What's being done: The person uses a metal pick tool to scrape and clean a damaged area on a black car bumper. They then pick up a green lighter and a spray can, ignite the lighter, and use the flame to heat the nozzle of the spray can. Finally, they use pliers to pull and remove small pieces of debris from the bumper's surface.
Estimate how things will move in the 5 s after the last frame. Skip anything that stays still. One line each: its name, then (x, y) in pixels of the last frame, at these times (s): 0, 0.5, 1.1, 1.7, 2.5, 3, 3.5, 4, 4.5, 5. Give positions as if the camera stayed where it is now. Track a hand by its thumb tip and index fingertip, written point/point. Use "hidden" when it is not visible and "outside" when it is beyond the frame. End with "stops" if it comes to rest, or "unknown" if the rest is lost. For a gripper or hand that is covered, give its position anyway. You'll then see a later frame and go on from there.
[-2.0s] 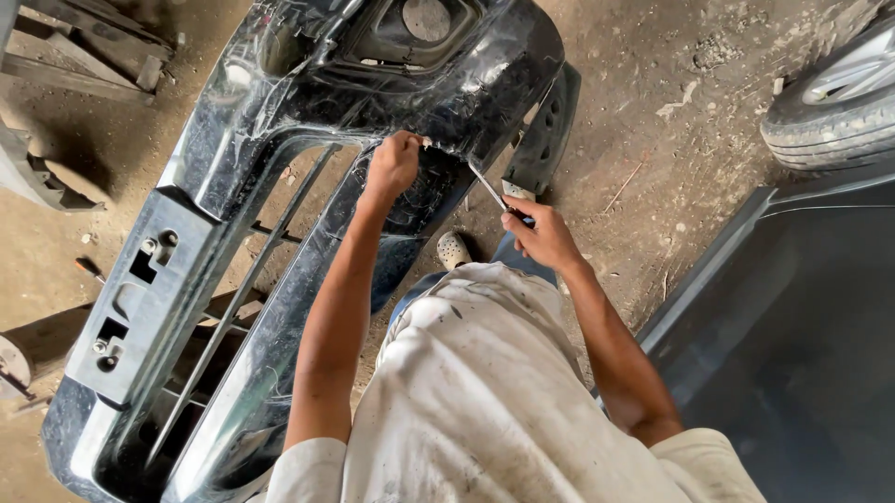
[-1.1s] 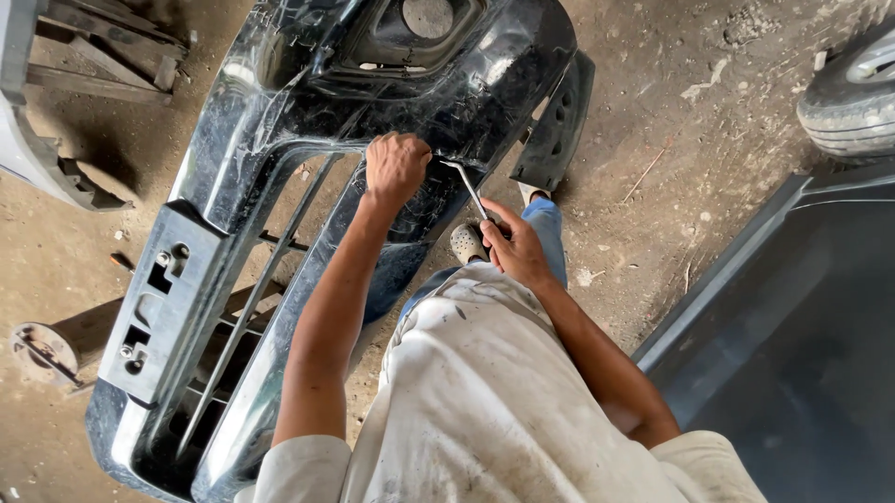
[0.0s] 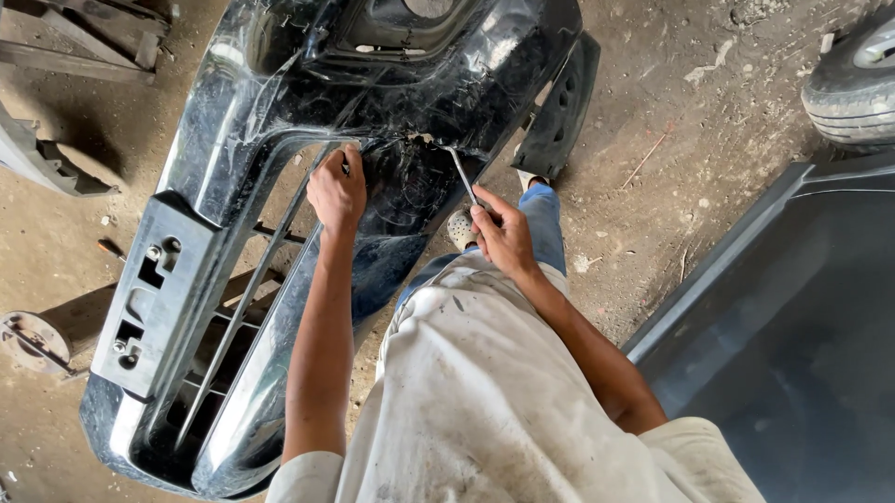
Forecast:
bent metal pick tool: (468, 187) (515, 188) (534, 191) (513, 213) (522, 210) (562, 141) (557, 114) (565, 97) (544, 117) (516, 135)
left hand: (351, 146)/(350, 176) (353, 147)/(350, 177) (348, 150)/(346, 161) (434, 267)/(431, 265) (431, 269)/(428, 268) (474, 243)/(472, 243) (488, 225)/(498, 225) (480, 188)/(475, 173) (482, 164)/(448, 154) (478, 166)/(445, 156)
right hand: (474, 210)/(471, 187) (520, 214)/(518, 189) (535, 218)/(537, 192) (518, 239)/(521, 212) (527, 233)/(527, 208) (569, 158)/(563, 144) (570, 127)/(562, 121) (578, 111)/(570, 106) (561, 131)/(554, 122) (534, 148)/(526, 138)

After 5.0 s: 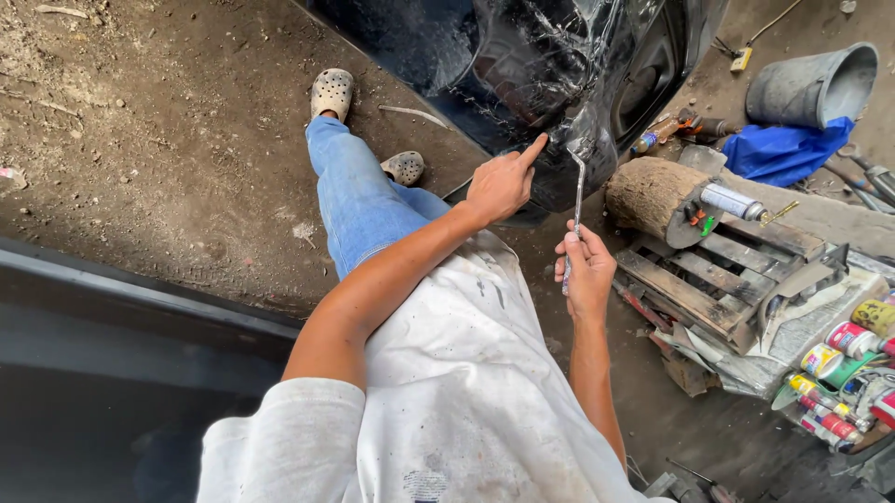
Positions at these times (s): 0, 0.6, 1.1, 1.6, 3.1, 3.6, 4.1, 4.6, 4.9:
bent metal pick tool: (576, 217) (584, 219) (592, 221) (566, 187) (669, 201) (775, 257) (824, 379) (794, 377) (745, 296)
left hand: (531, 171)/(542, 134) (528, 157)/(541, 131) (532, 159)/(546, 130) (527, 155)/(543, 132) (514, 188)/(526, 178) (514, 188)/(522, 196) (662, 297)/(659, 303) (684, 305)/(679, 313) (674, 246)/(659, 253)
right hand: (569, 236)/(568, 223) (579, 240)/(579, 227) (576, 232)/(574, 219) (578, 219)/(584, 202) (582, 228)/(583, 213) (590, 235)/(594, 224) (665, 323)/(664, 323) (688, 338)/(683, 331) (674, 276)/(668, 274)

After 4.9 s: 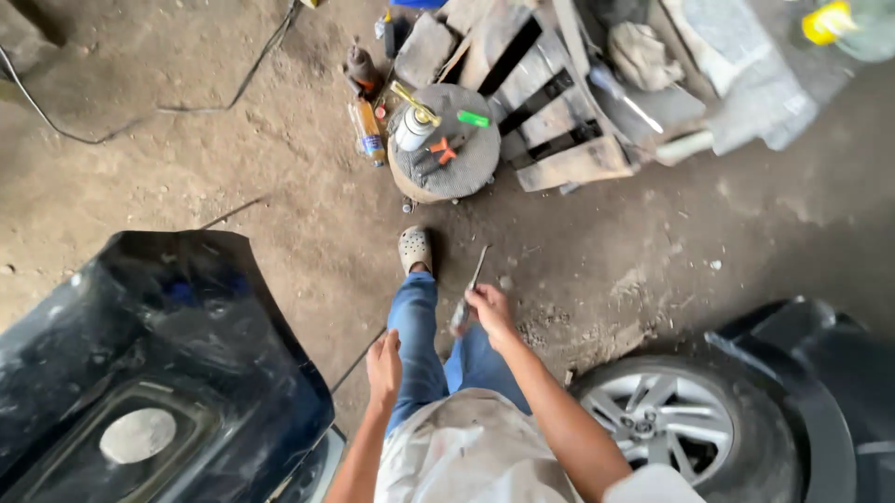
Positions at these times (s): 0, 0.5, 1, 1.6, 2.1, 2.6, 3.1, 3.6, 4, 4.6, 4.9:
bent metal pick tool: (471, 286) (453, 132) (464, 107) stops
green lighter: (473, 119) (473, 119) (467, 115) (477, 73) (474, 57) (418, 52) (417, 65) (418, 70) (409, 85) (450, 69) (425, 118)
left hand: (390, 328)/(395, 348) (416, 281)/(414, 297) (446, 117)/(433, 130) (449, 111)/(445, 124) (449, 109)/(445, 121) (449, 108)/(445, 121) (447, 107)/(443, 121) (446, 105)/(441, 120) (445, 106)/(442, 122) (444, 110)/(441, 125) (440, 128)/(441, 138)
right hand: (469, 285)/(467, 284) (450, 161)/(455, 167) (464, 118)/(463, 103) (465, 63)/(464, 57) (459, 45)/(455, 56) (406, 47)/(408, 56) (395, 54)/(411, 77) (406, 42)/(422, 80) (399, 57)/(412, 85) (437, 54)/(429, 51) (417, 90)/(413, 91)

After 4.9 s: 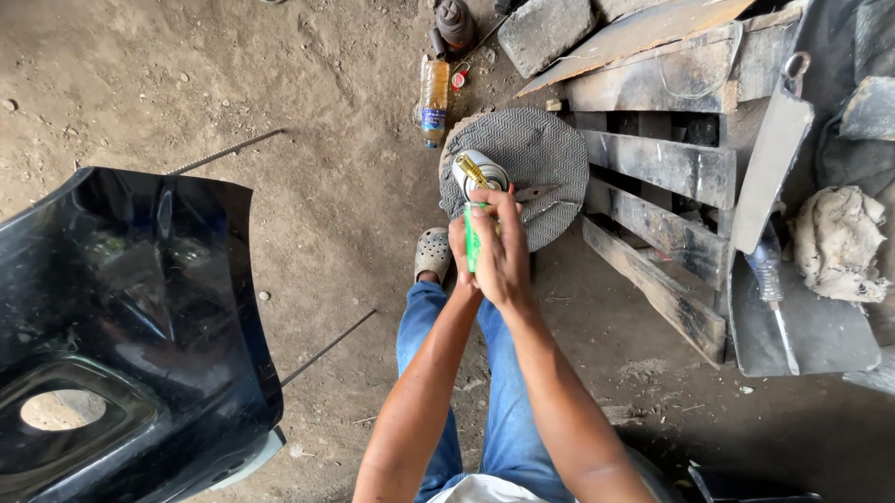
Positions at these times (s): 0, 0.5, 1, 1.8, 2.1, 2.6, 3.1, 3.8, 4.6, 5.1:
green lighter: (474, 238) (469, 206) (473, 207) (546, 130) (506, 136) hidden hidden (484, 146) (544, 166) (523, 176)
left hand: (499, 212)/(496, 217) (513, 210)/(516, 221) (470, 224)/(488, 234) (521, 211)/(512, 215) (520, 210)/(510, 212) (520, 210)/(509, 214) (516, 210)/(508, 213) (513, 210)/(504, 215) (506, 213)/(496, 219) (506, 218)/(498, 221)
right hand: (476, 210)/(471, 201) (452, 195)/(462, 187) (457, 194)/(461, 181) (538, 127)/(529, 117) (480, 128)/(491, 149) (481, 133)/(493, 157) (476, 130)/(488, 153) (482, 126)/(489, 155) (533, 165)/(540, 157) (524, 186)/(532, 164)

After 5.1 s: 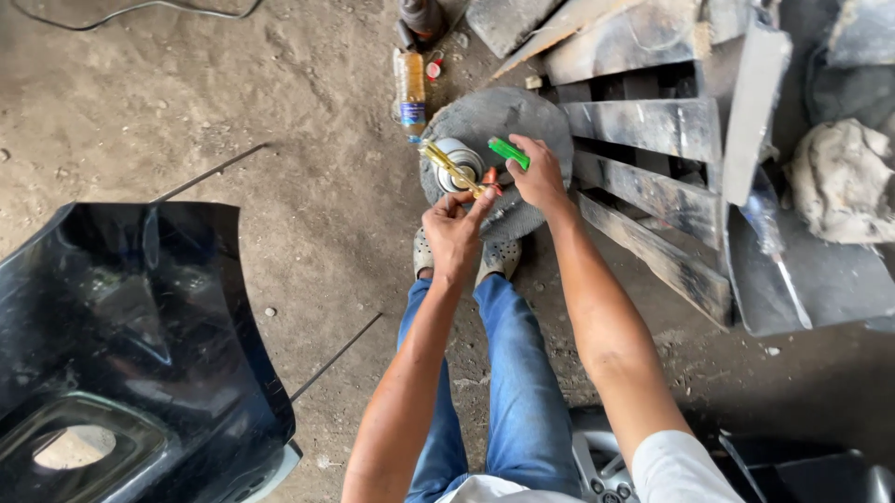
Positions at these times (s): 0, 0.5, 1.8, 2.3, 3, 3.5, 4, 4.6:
orange-handled pliers: (492, 180) (492, 180) (491, 224) hidden hidden hidden hidden hidden
left hand: (489, 193)/(482, 199) (489, 191)/(480, 199) (381, 359)/(394, 342) (355, 485)/(358, 463) outside outside outside outside
right hand: (510, 162)/(515, 138) (529, 206)/(536, 196) (510, 221)/(508, 227) outside outside outside outside outside

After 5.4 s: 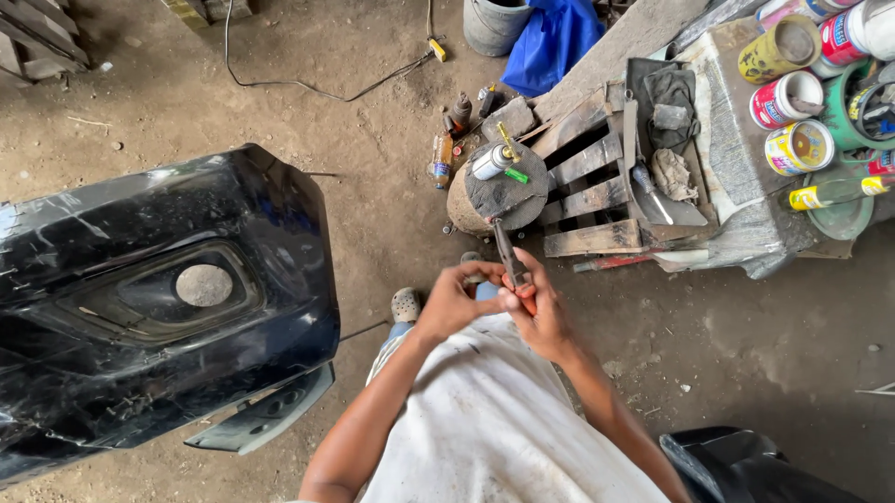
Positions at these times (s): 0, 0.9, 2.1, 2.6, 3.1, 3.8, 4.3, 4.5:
orange-handled pliers: (516, 275) (565, 183) (529, 112) (530, 107) (524, 107) stops
left hand: (513, 299)/(507, 276) (579, 190)/(573, 188) (488, 367)/(490, 377) (493, 279)/(494, 288) (521, 156)/(510, 163) stops
right hand: (506, 293)/(516, 256) (578, 201)/(568, 183) (523, 113)/(544, 109) (527, 111)/(547, 106) (526, 111)/(536, 106) stops

